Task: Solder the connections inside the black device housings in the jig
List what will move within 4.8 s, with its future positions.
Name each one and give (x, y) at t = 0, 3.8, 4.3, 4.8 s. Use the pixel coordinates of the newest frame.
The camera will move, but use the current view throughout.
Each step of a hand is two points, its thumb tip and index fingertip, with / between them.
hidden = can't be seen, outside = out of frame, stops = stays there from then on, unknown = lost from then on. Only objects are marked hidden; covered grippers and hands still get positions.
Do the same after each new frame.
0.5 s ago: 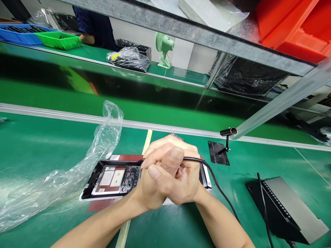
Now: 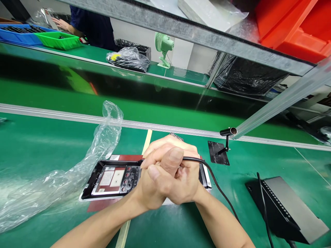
right hand: (152, 170)/(147, 175) (152, 170)/(147, 176) (153, 170)/(147, 175) (159, 160)/(141, 173)

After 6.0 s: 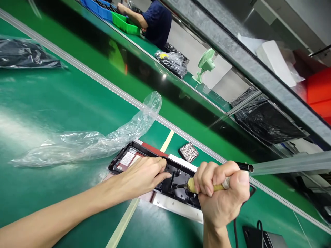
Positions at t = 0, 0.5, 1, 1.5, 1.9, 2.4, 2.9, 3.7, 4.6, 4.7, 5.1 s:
right hand: (237, 167)/(219, 185) (235, 169)/(217, 189) (235, 169)/(216, 189) (236, 170)/(216, 191) (235, 169)/(215, 191) (236, 170)/(216, 193) (236, 170)/(216, 193) (236, 170)/(217, 192) (234, 171)/(223, 197) (236, 172)/(224, 196) (234, 168)/(220, 192)

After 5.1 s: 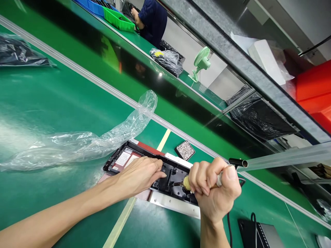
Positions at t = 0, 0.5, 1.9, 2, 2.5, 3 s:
yellow-handled soldering iron with black cord: (195, 183) (195, 182) (194, 183) (195, 183) (206, 173) (204, 168)
right hand: (226, 164)/(214, 188) (227, 164)/(213, 189) (224, 170)/(218, 193) (226, 175)/(219, 198) (246, 158)/(233, 178) (240, 150)/(226, 171)

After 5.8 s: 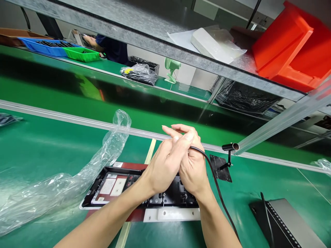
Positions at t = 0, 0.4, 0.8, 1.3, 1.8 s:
left hand: (193, 133)/(201, 156) (188, 134)/(195, 157) (187, 135)/(201, 156) (186, 136)/(198, 156) (182, 135)/(200, 154)
right hand: (177, 141)/(164, 128) (175, 142)/(160, 137) (173, 143)/(158, 144) (171, 142)/(157, 146) (169, 142)/(156, 144)

